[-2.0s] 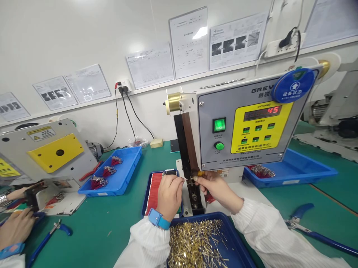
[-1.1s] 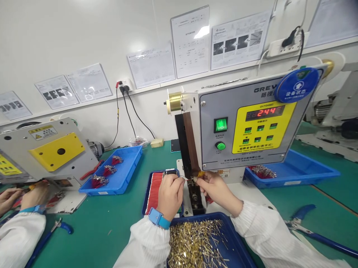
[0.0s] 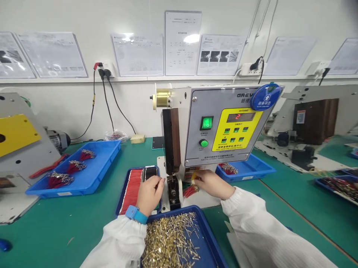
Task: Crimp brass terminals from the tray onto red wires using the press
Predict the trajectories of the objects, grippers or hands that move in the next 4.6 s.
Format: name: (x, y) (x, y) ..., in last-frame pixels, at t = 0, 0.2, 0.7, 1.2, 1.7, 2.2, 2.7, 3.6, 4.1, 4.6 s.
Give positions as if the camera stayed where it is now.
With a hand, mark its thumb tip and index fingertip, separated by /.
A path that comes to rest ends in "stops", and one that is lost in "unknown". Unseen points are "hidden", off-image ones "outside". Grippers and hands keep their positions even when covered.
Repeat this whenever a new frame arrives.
left hand: (164, 179)/(163, 186) (164, 180)/(164, 186) (153, 174)/(154, 180) (153, 183)/(153, 184) (151, 182)/(153, 182) (132, 179)/(135, 178) (132, 180)/(136, 183) (138, 179)/(141, 181) (150, 186)/(152, 191) (150, 182)/(153, 183)
right hand: (196, 179)/(196, 181) (197, 175)/(198, 179) (181, 239)/(188, 232) (181, 231)/(185, 233) (179, 226)/(183, 226) (178, 224)/(180, 227) (176, 225)/(187, 228) stops

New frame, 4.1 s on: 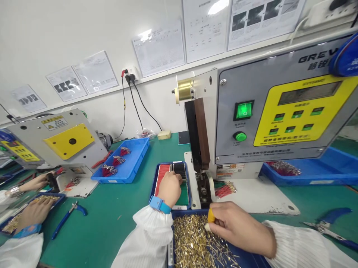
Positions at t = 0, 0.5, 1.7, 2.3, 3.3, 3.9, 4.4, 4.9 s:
bunch of short red, black and green wires: (182, 179) (181, 177) (185, 180) (178, 173) (192, 171) (195, 172) stops
small brass terminal: hidden hidden (207, 213) (209, 184) (201, 173) stops
left hand: (178, 180)/(180, 185) (177, 176)/(180, 177) (183, 178)/(186, 184) (176, 175)/(180, 178) (187, 171)/(190, 172) (188, 174)/(194, 173) stops
right hand: (208, 223)/(220, 228) (208, 222)/(220, 227) (206, 211)/(220, 220) (209, 186)/(208, 184) (205, 172)/(208, 176) stops

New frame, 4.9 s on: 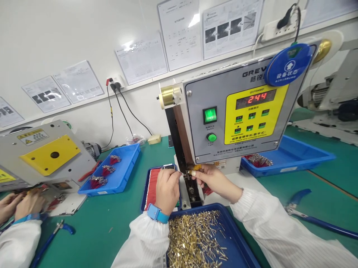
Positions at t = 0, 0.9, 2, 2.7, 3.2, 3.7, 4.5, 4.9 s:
bunch of short red, black and green wires: (183, 174) (182, 174) (183, 174) (183, 174) (184, 190) (186, 198) (188, 195) (188, 194)
small brass terminal: (189, 174) (188, 174) (188, 174) (188, 173) (187, 189) stops
left hand: (177, 176)/(182, 174) (177, 176)/(182, 174) (179, 177)/(182, 174) (178, 178)/(181, 174) (183, 190)/(186, 184) (182, 186)/(187, 184) (184, 187)/(188, 183) (186, 188)/(186, 185)
right hand: (191, 171)/(194, 174) (191, 171)/(195, 174) (191, 172)/(193, 175) (192, 172)/(194, 176) (191, 191)/(189, 191) (190, 193)/(189, 195) (191, 192)/(192, 196) (192, 191)/(192, 195)

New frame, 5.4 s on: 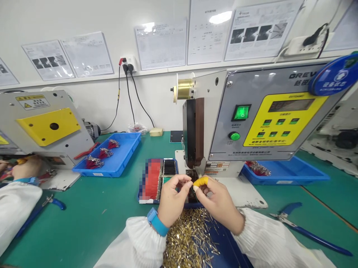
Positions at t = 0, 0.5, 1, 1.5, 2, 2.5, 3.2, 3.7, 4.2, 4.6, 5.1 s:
blue-handled cutting pliers: (290, 220) (290, 220) (290, 220) (290, 220) (297, 219) (305, 217) (202, 185) (206, 184) (206, 185) (205, 186) (204, 189)
bunch of short red, black and green wires: (192, 187) (192, 188) (192, 186) (191, 185) (190, 178) (189, 180) (183, 178) (189, 180) stops
small brass terminal: (193, 184) (193, 185) (193, 184) (193, 182) hidden hidden (186, 181) (192, 181) stops
left hand: (191, 182)/(191, 180) (191, 182)/(191, 180) (191, 182)/(190, 179) (190, 180)/(191, 177) (189, 180)/(187, 174) (188, 179)/(189, 176) (180, 173)/(181, 173) (185, 177)/(187, 176) stops
right hand: (196, 186)/(196, 190) (197, 186)/(197, 191) (196, 186)/(196, 191) (196, 186)/(196, 189) (255, 204)/(261, 207) (296, 215)/(303, 222) (204, 187)/(202, 186) (207, 188)/(206, 186) (206, 188)/(205, 187) (205, 188)/(206, 188) (202, 191)/(208, 196)

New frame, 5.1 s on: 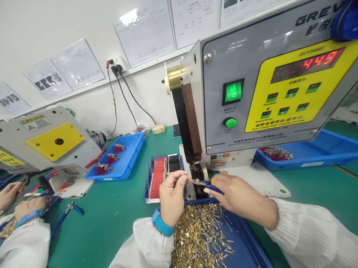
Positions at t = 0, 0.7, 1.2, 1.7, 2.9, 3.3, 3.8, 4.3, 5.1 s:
blue-handled cutting pliers: (208, 185) (206, 186) (206, 181) (207, 183) (208, 180) (208, 180) (258, 196) (290, 208) outside
bunch of short red, black and green wires: (188, 178) (187, 178) (186, 177) (188, 178) (192, 183) (193, 188) (193, 190) (195, 190) (205, 200)
left hand: (185, 175)/(187, 174) (184, 174)/(187, 174) (183, 174)/(187, 174) (185, 175)/(188, 174) (186, 175)/(187, 175) (185, 175)/(186, 180) (185, 175)/(188, 180) (190, 180)/(188, 186) (193, 205)/(201, 208)
right hand: (206, 188)/(215, 191) (205, 187)/(212, 190) (206, 184)/(209, 181) (206, 184)/(211, 184) (207, 182)/(208, 181) (210, 181)/(208, 179) (256, 199)/(261, 198) (225, 190)/(224, 189) (212, 186)/(206, 181)

